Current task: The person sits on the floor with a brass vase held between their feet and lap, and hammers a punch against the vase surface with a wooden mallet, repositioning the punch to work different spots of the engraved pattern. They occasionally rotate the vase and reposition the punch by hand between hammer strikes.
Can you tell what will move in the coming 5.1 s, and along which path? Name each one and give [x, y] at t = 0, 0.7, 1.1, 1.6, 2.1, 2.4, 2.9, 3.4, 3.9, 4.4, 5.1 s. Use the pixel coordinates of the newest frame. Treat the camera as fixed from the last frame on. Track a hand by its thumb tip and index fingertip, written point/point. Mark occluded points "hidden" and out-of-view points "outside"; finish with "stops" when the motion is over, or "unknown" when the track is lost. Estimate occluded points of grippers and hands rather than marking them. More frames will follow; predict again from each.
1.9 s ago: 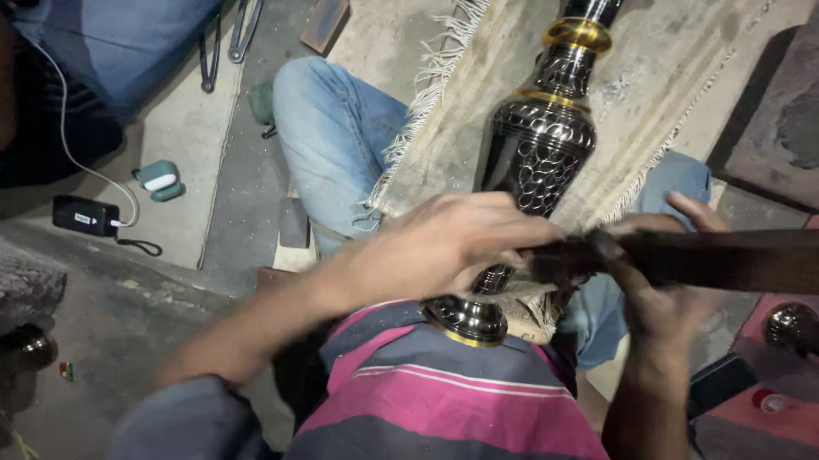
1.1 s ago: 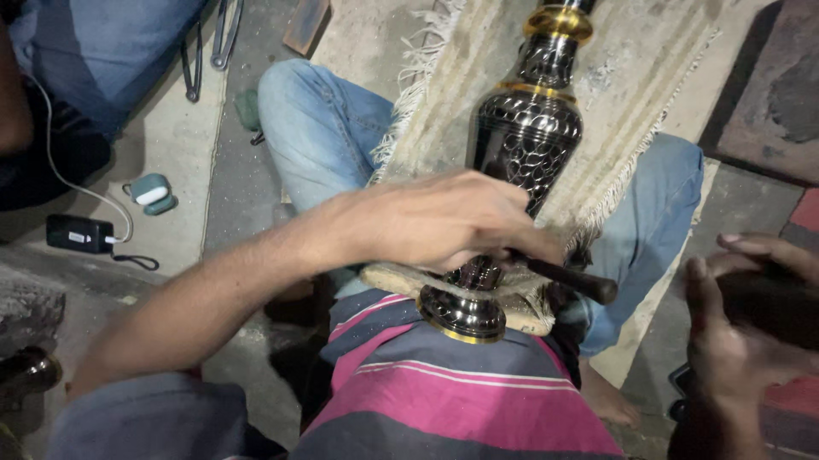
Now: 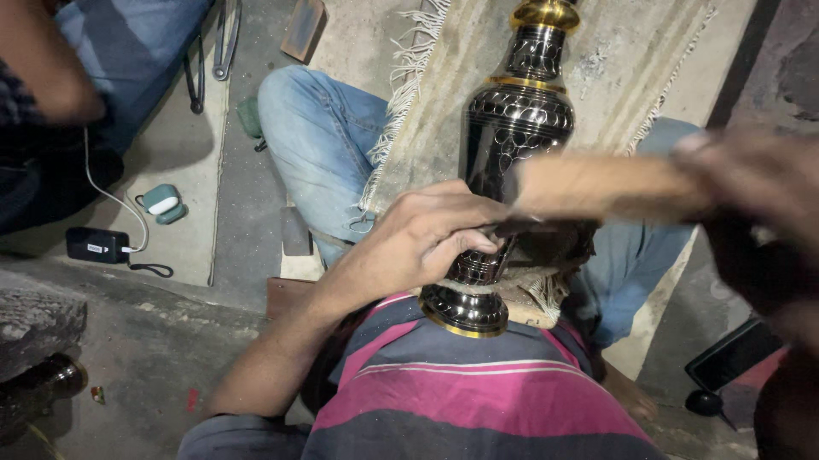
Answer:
black and gold engraved brass vase: [517, 132] [517, 132] [517, 132] [503, 119] [505, 111] stops
dark metal engraving punch: [514, 222] [444, 216] [388, 194] outside [401, 133] [441, 211] [429, 205] [445, 217] [485, 212] [558, 243] [551, 259]
wooden block mallet: [617, 189] [443, 120] [562, 94] [581, 81] [741, 142] [654, 99] [461, 138] [456, 161] [570, 173] [727, 264] [734, 307]
left hand: [487, 244]/[502, 216] [461, 239]/[462, 231] [432, 213]/[418, 197] [461, 5]/outside [445, 151]/[428, 134] [467, 229]/[454, 216] [458, 224]/[442, 214] [471, 231]/[461, 227] [482, 230]/[483, 199] [483, 232]/[556, 223] [479, 239]/[549, 243]
right hand: [689, 225]/[709, 168] [609, 134]/[511, 74] [610, 179]/[619, 46] [521, 166]/[569, 108] [612, 168]/[695, 118] [559, 185]/[599, 147] [601, 174]/[497, 82] [611, 186]/[532, 110] [688, 223]/[688, 157] [658, 263]/[742, 246] [654, 263]/[722, 252]

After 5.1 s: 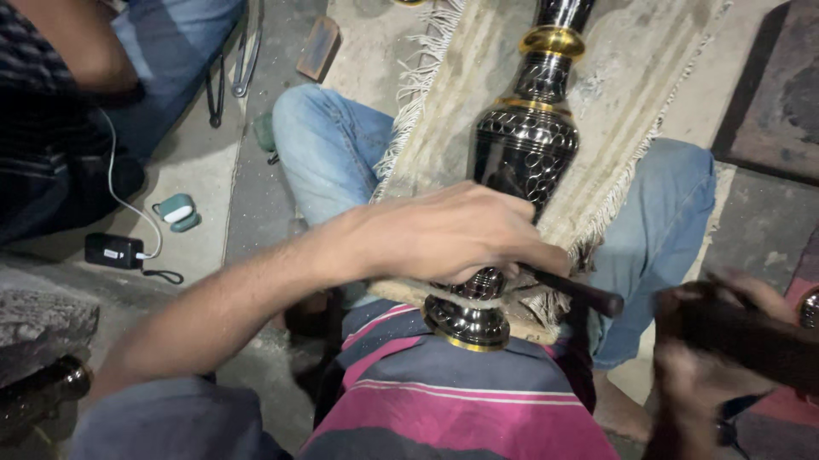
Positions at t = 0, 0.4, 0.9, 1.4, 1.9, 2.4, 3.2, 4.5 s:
black and gold engraved brass vase: [523, 149] [523, 149] [523, 149] [523, 149] [534, 158] [544, 157] stops
dark metal engraving punch: [569, 287] [545, 252] [474, 248] [401, 98] [430, 3] [489, 236] [470, 254] [591, 280]
wooden block mallet: [755, 342] [793, 246] [515, 204] [644, 107] [603, 113] [707, 179] [540, 209] [756, 279]
left hand: [499, 264]/[568, 271] [504, 270]/[525, 243] [477, 258]/[476, 244] [445, 125]/[426, 117] [471, 26]/[452, 5] [499, 256]/[496, 236] [488, 252]/[481, 242] [507, 275]/[577, 263]
right hand: [672, 293]/[743, 286] [719, 256]/[736, 219] [680, 282]/[568, 123] [600, 222]/[646, 147] [542, 207]/[581, 146] [583, 211]/[631, 173] [680, 201]/[690, 52] [656, 301]/[725, 267]

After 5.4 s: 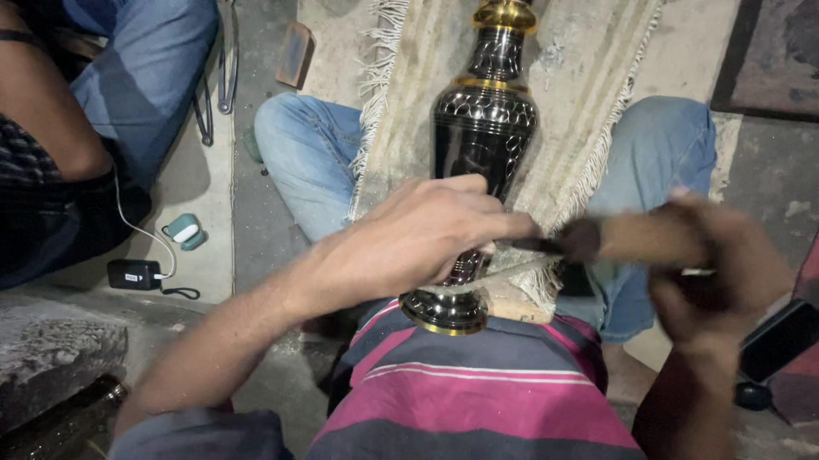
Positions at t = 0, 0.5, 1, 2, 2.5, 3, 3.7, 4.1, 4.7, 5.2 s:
dark metal engraving punch: [535, 244] [478, 211] [444, 198] [480, 204] [538, 209] [549, 235] [558, 256] [550, 257] [513, 205] [459, 188]
wooden block mallet: [640, 240] [660, 102] [653, 126] [569, 147] [763, 183] [679, 255] [753, 297] [695, 270] [731, 160] [655, 138]
left hand: [479, 245]/[535, 223] [462, 238]/[465, 213] [463, 217]/[453, 203] [472, 219]/[471, 192] [484, 234]/[520, 202] [488, 240]/[538, 233] [485, 234]/[556, 233] [479, 229]/[547, 234] [473, 232]/[490, 200] [469, 211]/[460, 194]
right hand: [644, 241]/[687, 196] [678, 217]/[681, 130] [554, 192]/[584, 161] [694, 197]/[659, 94] [646, 203]/[687, 171] [636, 254]/[667, 238] [660, 250]/[731, 244] [649, 244]/[698, 239] [673, 200]/[696, 174] [554, 193]/[580, 167]

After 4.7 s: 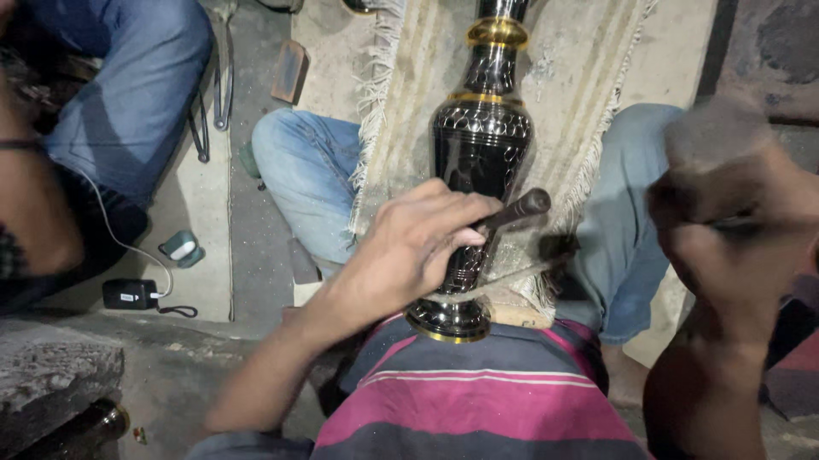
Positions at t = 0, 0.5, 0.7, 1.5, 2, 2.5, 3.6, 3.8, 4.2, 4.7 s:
dark metal engraving punch: [512, 212] [459, 198] [444, 194] [460, 200] [482, 200] [539, 202] [558, 244] [557, 246] [557, 255] [551, 241]
wooden block mallet: [717, 164] [644, 145] [553, 130] [569, 71] [583, 109] [763, 182] [670, 257] [672, 260] [650, 277] [729, 267]
left hand: [473, 240]/[489, 209] [469, 220]/[460, 203] [464, 214]/[454, 203] [467, 218]/[457, 197] [472, 222]/[473, 190] [481, 232]/[514, 199] [471, 223]/[542, 220] [486, 230]/[550, 220] [488, 234]/[544, 227] [464, 230]/[532, 224]
right hand: [664, 204]/[684, 178] [549, 200]/[573, 173] [603, 181]/[625, 123] [629, 168]/[631, 67] [643, 163]/[638, 94] [629, 195]/[662, 199] [614, 258]/[637, 244] [615, 246]/[641, 248] [626, 251]/[677, 244] [627, 228]/[656, 221]

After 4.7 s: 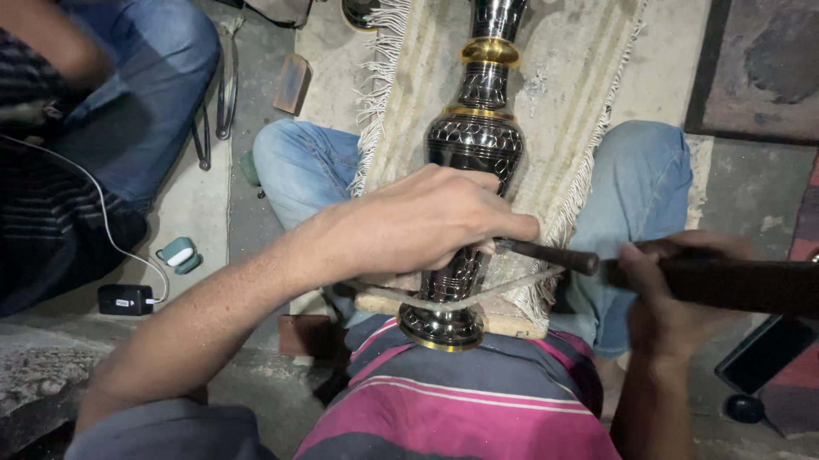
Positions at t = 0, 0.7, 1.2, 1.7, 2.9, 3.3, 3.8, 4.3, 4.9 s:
dark metal engraving punch: [546, 253] [449, 191] [447, 200] [452, 205] [554, 222] [550, 253] [553, 264] [448, 65] [381, 40]
wooden block mallet: [723, 284] [683, 220] [585, 130] [526, 142] [717, 233] [691, 282] [688, 303] [617, 218] [496, 107]
left hand: [460, 240]/[527, 236] [462, 228]/[455, 202] [462, 217]/[450, 200] [462, 224]/[451, 211] [479, 241]/[532, 212] [472, 239]/[544, 236] [487, 242]/[536, 245] [468, 119]/[471, 84] [420, 56]/[412, 36]
right hand: [623, 243]/[651, 236] [556, 228]/[592, 202] [603, 177]/[634, 136] [632, 170]/[612, 88] [612, 244]/[639, 241] [589, 264]/[625, 264] [594, 261]/[623, 259] [562, 244]/[596, 212] [487, 186]/[534, 151]

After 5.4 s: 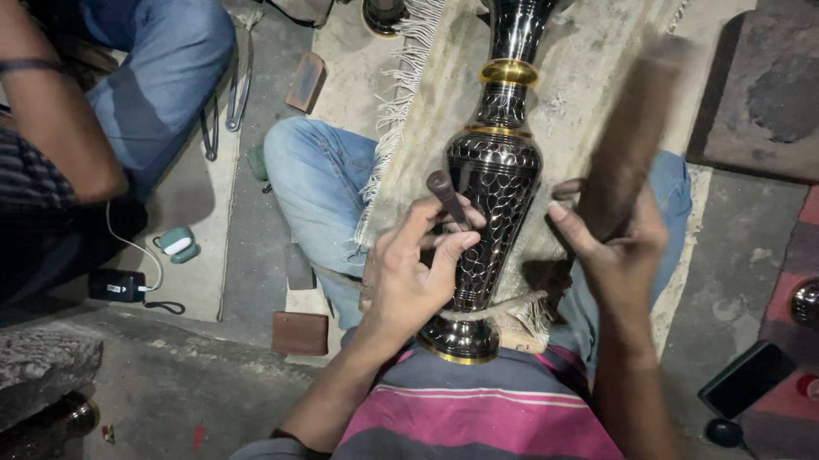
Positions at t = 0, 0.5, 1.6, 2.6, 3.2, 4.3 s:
dark metal engraving punch: [452, 204] [458, 200] [484, 201] [558, 252] [525, 224] [476, 231]
wooden block mallet: [630, 141] [529, 96] [572, 144] [748, 288] [752, 247] [563, 197]
left hand: [469, 233]/[461, 200] [472, 230]/[462, 206] [485, 233]/[477, 201] [495, 251]/[542, 238] [496, 252]/[512, 215] [475, 240]/[477, 212]
right hand: [557, 210]/[594, 176] [642, 221]/[665, 87] [694, 265]/[712, 136] [666, 268]/[745, 250] [648, 271]/[728, 253] [677, 259]/[699, 177]

